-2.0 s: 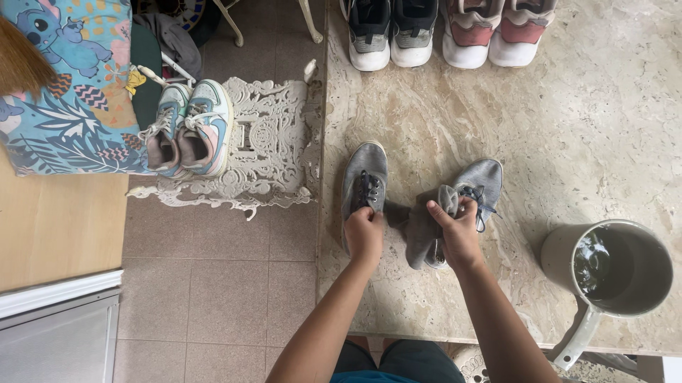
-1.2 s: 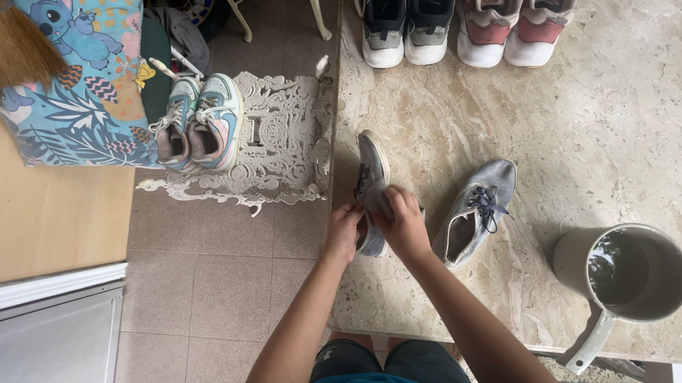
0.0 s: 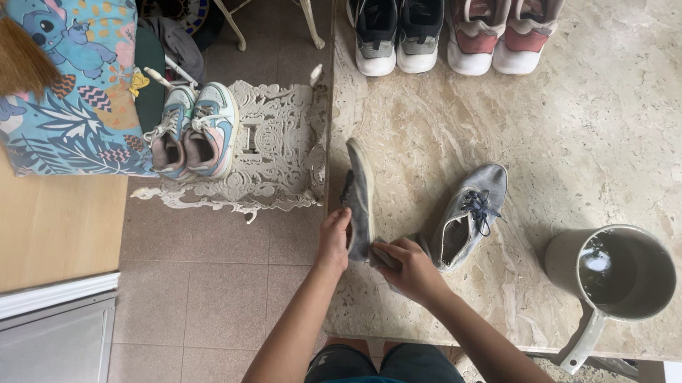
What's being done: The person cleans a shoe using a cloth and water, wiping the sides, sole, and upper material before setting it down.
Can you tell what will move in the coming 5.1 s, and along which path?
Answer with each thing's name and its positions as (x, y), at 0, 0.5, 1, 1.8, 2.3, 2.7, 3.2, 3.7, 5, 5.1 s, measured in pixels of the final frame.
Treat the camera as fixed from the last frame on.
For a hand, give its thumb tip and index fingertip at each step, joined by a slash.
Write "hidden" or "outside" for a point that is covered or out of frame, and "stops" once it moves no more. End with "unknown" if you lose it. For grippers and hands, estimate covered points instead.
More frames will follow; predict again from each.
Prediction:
gray canvas lace-up shoe: (359, 200) (355, 198) (362, 200) (380, 203) (384, 206) (379, 211) (383, 210) (383, 208) (373, 217) (373, 217)
gray cloth: (388, 255) (368, 195) (381, 224) (409, 170) (424, 173) (405, 196) (415, 185) (421, 179) (468, 210) (467, 211)
left hand: (347, 206)/(353, 211) (344, 202)/(350, 196) (353, 206)/(349, 210) (370, 217)/(364, 230) (371, 217)/(362, 233) (375, 222)/(366, 234) (374, 222)/(367, 236) (372, 220)/(365, 232) (366, 235)/(353, 222) (377, 218)/(348, 214)
right hand: (378, 261)/(375, 240) (358, 197)/(354, 188) (367, 229)/(369, 214) (396, 163)/(394, 156) (418, 157)/(426, 143) (395, 202)/(402, 185) (407, 189)/(411, 170) (413, 176)/(420, 157) (479, 194)/(481, 180) (484, 202)/(483, 182)

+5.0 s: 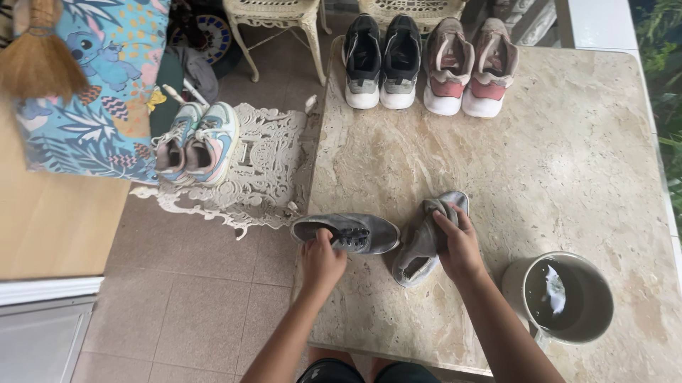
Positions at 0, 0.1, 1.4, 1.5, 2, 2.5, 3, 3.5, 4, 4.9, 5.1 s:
gray cloth: (428, 229) (428, 229) (365, 225) (372, 221) (383, 244) (376, 228) (353, 218) (360, 219) (371, 225) (374, 212) (356, 221)
left hand: (340, 249)/(329, 236) (351, 234)/(324, 229) (347, 207)/(350, 194) (346, 210)/(352, 201) (350, 223)/(349, 216) (351, 221)/(352, 224) (342, 219)/(353, 218) (338, 214)/(350, 217) (352, 212)/(347, 214) (342, 218)/(344, 222) (339, 214)/(343, 221)
right hand: (438, 214)/(441, 203) (442, 221)/(443, 204) (364, 240)/(359, 224) (364, 225)/(362, 214) (372, 241)/(387, 230) (372, 238)/(378, 219) (348, 227)/(352, 209) (360, 219)/(360, 204) (365, 231)/(368, 214) (371, 209)/(378, 197) (352, 226)/(353, 209)

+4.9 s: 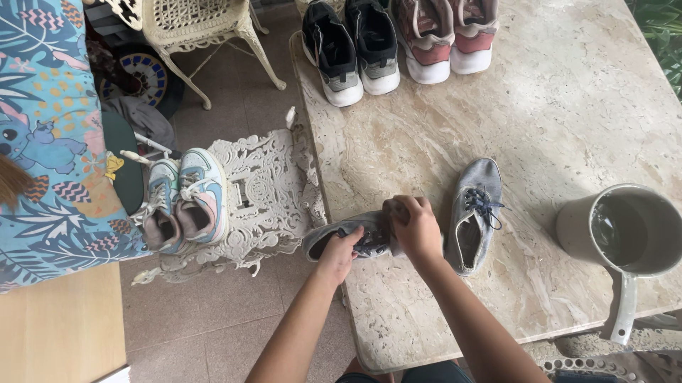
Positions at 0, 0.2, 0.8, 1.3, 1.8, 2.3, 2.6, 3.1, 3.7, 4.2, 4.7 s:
gray canvas lace-up shoe: (360, 234) (361, 234) (361, 227) (358, 219) (364, 217) (363, 223) (363, 223) (362, 226) (361, 229) (366, 228) (359, 236)
gray cloth: (396, 216) (381, 231) (404, 208) (397, 237) (381, 257) (400, 224) (405, 221) (395, 229) (404, 218) (413, 247) (389, 242)
left hand: (360, 229)/(362, 232) (356, 226)/(360, 230) (345, 224)/(357, 227) (345, 226)/(357, 226) (352, 220)/(365, 222) (370, 239)/(369, 233) (368, 226)/(370, 226) (357, 224)/(362, 225) (364, 224)/(367, 227) (375, 215)/(361, 219) (354, 204)/(353, 228)
right hand: (393, 214)/(395, 199) (379, 237)/(373, 219) (400, 207)/(406, 189) (391, 237)/(387, 220) (373, 253)/(368, 231) (394, 221)/(397, 200) (405, 227)/(405, 202) (387, 228)/(385, 209) (409, 210)/(412, 194) (407, 245)/(405, 232) (377, 225)/(380, 206)

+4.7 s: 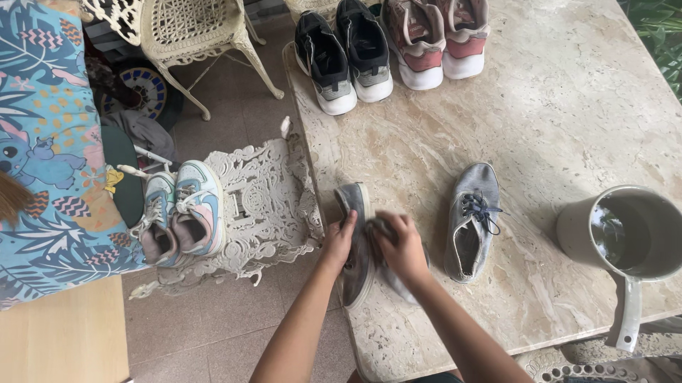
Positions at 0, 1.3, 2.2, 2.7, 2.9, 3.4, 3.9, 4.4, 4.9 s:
gray canvas lace-up shoe: (358, 245) (356, 247) (357, 243) (351, 236) (352, 235) (418, 245) (430, 227) (409, 224) (414, 225)
gray cloth: (388, 250) (367, 223) (411, 294) (442, 277) (450, 270) (475, 214) (487, 197) (467, 226) (456, 183)
left hand: (353, 213)/(353, 236) (348, 215)/(359, 226) (347, 215)/(352, 230) (361, 247)/(336, 223) (353, 254)/(356, 205) (444, 258)/(408, 205) (456, 231)/(419, 191) (397, 194)/(416, 196) (400, 195)/(413, 187)
right hand: (376, 233)/(378, 214) (359, 231)/(355, 218) (402, 291)/(395, 280) (442, 250)/(446, 236) (447, 248)/(448, 235) (462, 231)/(459, 208) (477, 213)/(473, 190) (461, 238)/(449, 219) (444, 205)/(438, 185)

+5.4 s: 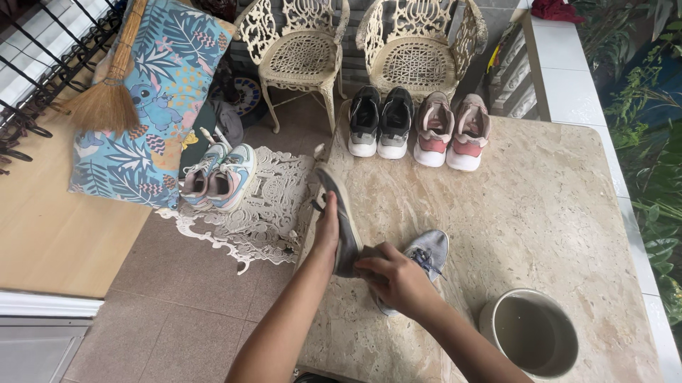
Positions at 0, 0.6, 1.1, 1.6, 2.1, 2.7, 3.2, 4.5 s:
gray canvas lace-up shoe: (342, 226) (316, 210) (307, 198) (321, 207) (358, 228) (380, 234) (382, 237) (385, 231)
gray cloth: (370, 261) (352, 258) (346, 253) (336, 253) (373, 254) (415, 282) (421, 275) (422, 223)
left hand: (330, 197)/(338, 209) (292, 184)/(315, 192) (283, 180)/(309, 183) (301, 182)/(328, 189) (344, 206)/(369, 215) (363, 210)/(376, 214) (366, 212)/(375, 214) (403, 252)/(372, 194)
right hand: (363, 281)/(356, 267) (341, 266)/(338, 254) (338, 243)/(338, 227) (333, 240)/(332, 227) (368, 234)/(370, 219) (397, 244)/(390, 222) (398, 236)/(398, 219) (422, 216)/(422, 204)

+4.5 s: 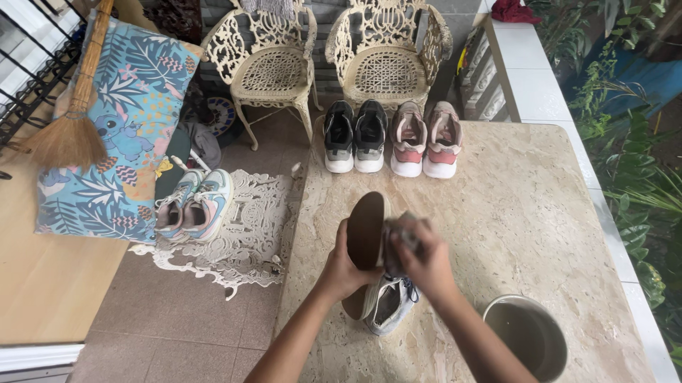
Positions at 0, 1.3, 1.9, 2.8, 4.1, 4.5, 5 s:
gray canvas lace-up shoe: (365, 253) (358, 257) (349, 259) (321, 230) (334, 264) (326, 260) (312, 238)
gray cloth: (401, 243) (397, 244) (388, 289) (369, 276) (353, 269) (344, 272) (317, 245)
left hand: (385, 274)/(349, 215) (341, 229)/(343, 223) (344, 229)/(318, 222) (305, 201)/(289, 208) (324, 263)/(339, 241) (325, 286)/(326, 239) (314, 255)/(306, 215)
right hand: (400, 236)/(399, 224) (393, 238)/(393, 224) (368, 255)/(364, 241) (359, 272)/(355, 259) (339, 258)/(344, 236) (336, 245)/(345, 225) (305, 254)/(309, 236)

